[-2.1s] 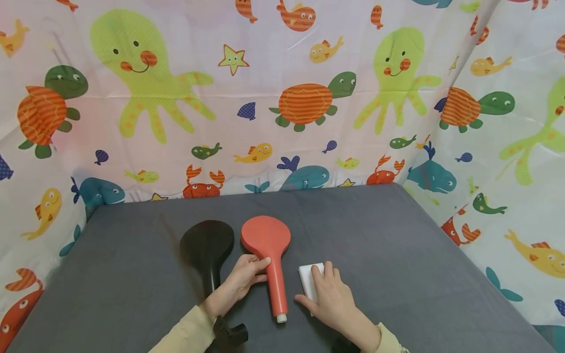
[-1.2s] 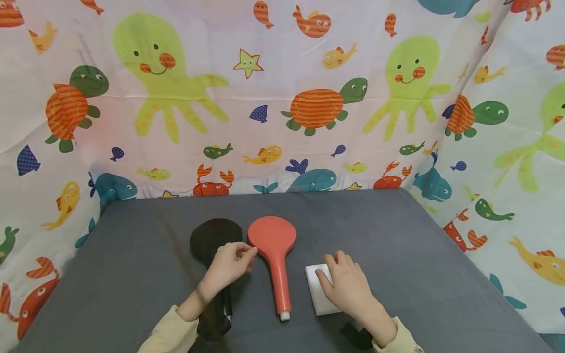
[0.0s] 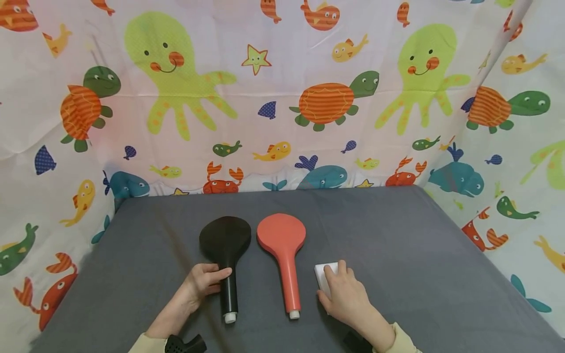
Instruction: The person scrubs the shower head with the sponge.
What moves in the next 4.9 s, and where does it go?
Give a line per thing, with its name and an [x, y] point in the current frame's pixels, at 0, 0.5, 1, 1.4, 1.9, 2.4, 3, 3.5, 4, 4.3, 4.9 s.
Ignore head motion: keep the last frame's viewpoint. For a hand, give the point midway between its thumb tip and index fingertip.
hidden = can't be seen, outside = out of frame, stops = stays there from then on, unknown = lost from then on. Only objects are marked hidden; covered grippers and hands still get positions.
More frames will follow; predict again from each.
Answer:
black shower head: [227, 257] [237, 240] [284, 252] [279, 265] [283, 249] [277, 264] [277, 268] [270, 258] [270, 258] [271, 258] [275, 260]
white sponge: [326, 278] [310, 256] [262, 257] [311, 211] [257, 270] [312, 210] [282, 230] [296, 239] [300, 226] [299, 224] [309, 223]
left hand: [235, 270] [243, 262] [270, 287] stops
right hand: [323, 281] [308, 260] [268, 270] [306, 221] [266, 282] [309, 219] [286, 244] [297, 251] [302, 239] [301, 237] [311, 236]

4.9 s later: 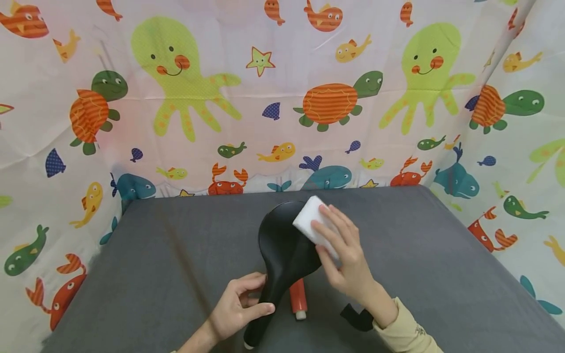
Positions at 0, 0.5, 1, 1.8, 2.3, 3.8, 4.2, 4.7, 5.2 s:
black shower head: [282, 260] [275, 251] [276, 258] [277, 258] [273, 257] [293, 271] [285, 262] stops
white sponge: [315, 223] [285, 257] [315, 216] [319, 221] [315, 238] [320, 223] [336, 228] [314, 241] [337, 227]
left hand: [280, 289] [275, 283] [273, 289] [274, 290] [274, 287] [278, 292] [269, 281] [266, 278] [266, 277]
right hand: [317, 236] [291, 269] [317, 228] [321, 230] [317, 240] [326, 224] [338, 226] [319, 248] [338, 225]

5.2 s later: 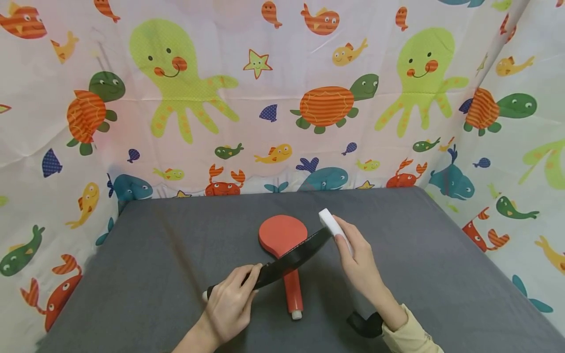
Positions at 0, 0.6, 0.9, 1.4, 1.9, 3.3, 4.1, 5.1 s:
black shower head: [282, 266] [271, 269] [278, 264] [293, 253] [281, 261] [277, 270] [275, 264] [273, 270]
white sponge: [334, 227] [290, 252] [317, 231] [274, 262] [334, 220] [285, 245] [298, 248] [283, 256]
left hand: [263, 277] [260, 273] [260, 273] [259, 274] [263, 271] [283, 291] [277, 285] [277, 286]
right hand: [335, 225] [295, 265] [311, 245] [278, 276] [331, 229] [285, 256] [296, 253] [284, 263]

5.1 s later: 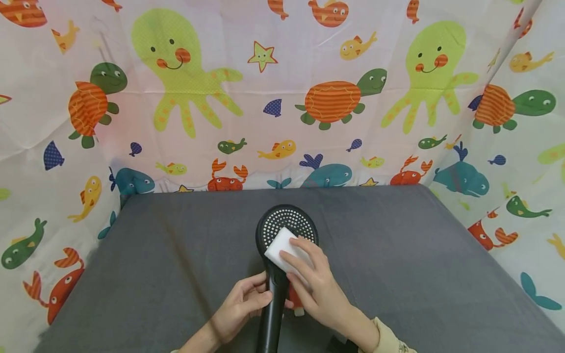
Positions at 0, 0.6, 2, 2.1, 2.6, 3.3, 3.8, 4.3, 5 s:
black shower head: [277, 268] [278, 259] [258, 245] [261, 246] [248, 240] [246, 241] [255, 246] [256, 251] [263, 257]
white sponge: [288, 253] [315, 235] [276, 313] [276, 296] [268, 299] [264, 280] [274, 307] [282, 278] [295, 261]
left hand: [281, 283] [278, 279] [263, 262] [264, 265] [253, 254] [253, 255] [262, 266] [268, 275] [274, 280]
right hand: [289, 260] [310, 239] [279, 317] [280, 304] [271, 308] [266, 291] [277, 314] [283, 278] [297, 253]

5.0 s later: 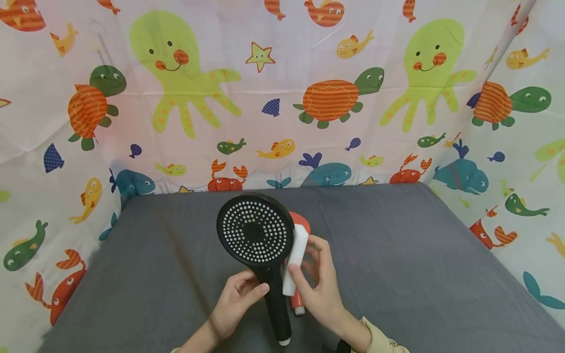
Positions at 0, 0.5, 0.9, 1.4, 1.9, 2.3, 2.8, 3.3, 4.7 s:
black shower head: [263, 256] [257, 247] [261, 252] [247, 247] [256, 247] [242, 243] [244, 243] [237, 241] [250, 248]
white sponge: [295, 259] [282, 293] [285, 279] [272, 301] [276, 264] [267, 300] [265, 274] [262, 307] [270, 261]
left hand: [274, 278] [266, 266] [267, 267] [260, 260] [270, 272] [256, 258] [257, 268] [253, 256] [259, 270]
right hand: [297, 251] [279, 297] [284, 282] [272, 311] [276, 273] [267, 310] [264, 284] [263, 316] [270, 271]

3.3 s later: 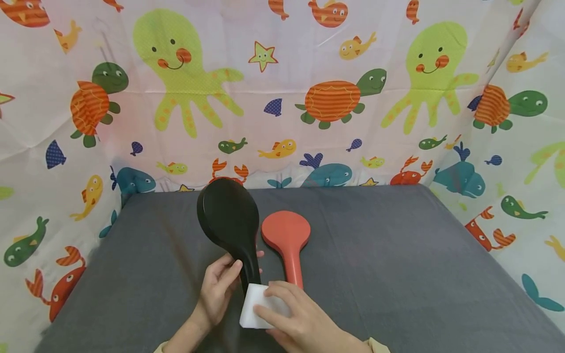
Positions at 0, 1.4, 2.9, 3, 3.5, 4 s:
black shower head: [238, 240] [251, 247] [254, 244] [253, 246] [241, 240] [251, 249]
white sponge: [262, 307] [271, 261] [280, 275] [283, 267] [274, 306] [281, 264]
left hand: [253, 256] [260, 270] [259, 269] [260, 271] [249, 262] [259, 269]
right hand: [263, 316] [271, 271] [279, 264] [284, 257] [272, 291] [281, 252]

